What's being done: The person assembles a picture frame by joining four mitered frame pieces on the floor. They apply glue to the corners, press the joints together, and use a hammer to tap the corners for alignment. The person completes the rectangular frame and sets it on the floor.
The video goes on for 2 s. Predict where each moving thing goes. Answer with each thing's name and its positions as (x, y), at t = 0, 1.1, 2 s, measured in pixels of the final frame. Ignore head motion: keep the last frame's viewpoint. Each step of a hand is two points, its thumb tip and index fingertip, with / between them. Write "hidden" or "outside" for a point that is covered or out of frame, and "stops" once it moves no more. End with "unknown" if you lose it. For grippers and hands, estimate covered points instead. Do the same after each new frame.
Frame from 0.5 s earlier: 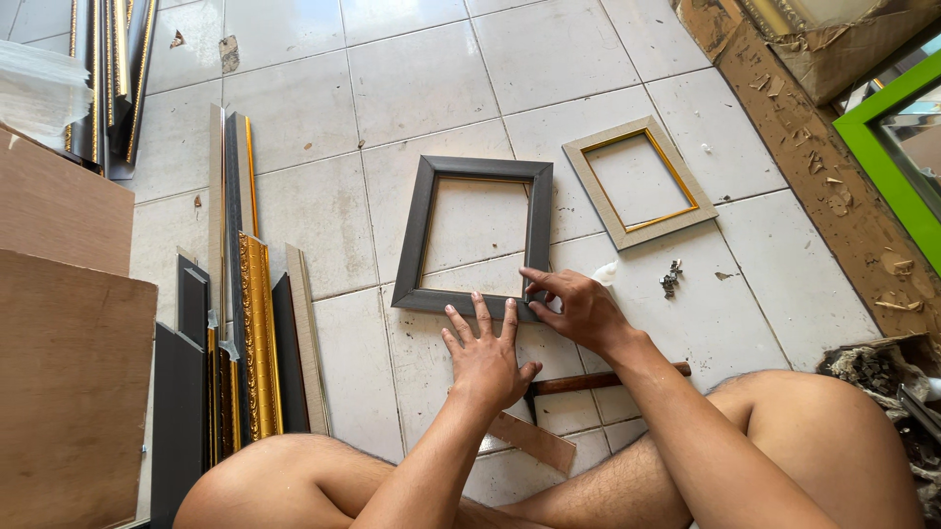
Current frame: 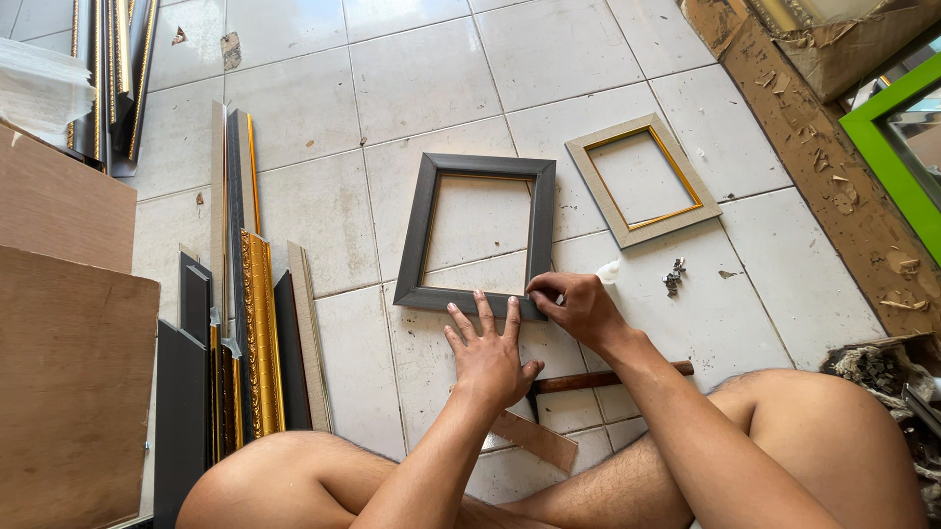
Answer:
small hammer with brown wooden handle: (593, 381) (593, 381) (571, 298)
left hand: (540, 368)/(511, 301) (538, 368)/(510, 300) (555, 356)/(538, 311)
right hand: (534, 293)/(526, 289) (540, 286)/(534, 276) (574, 318)/(567, 280)

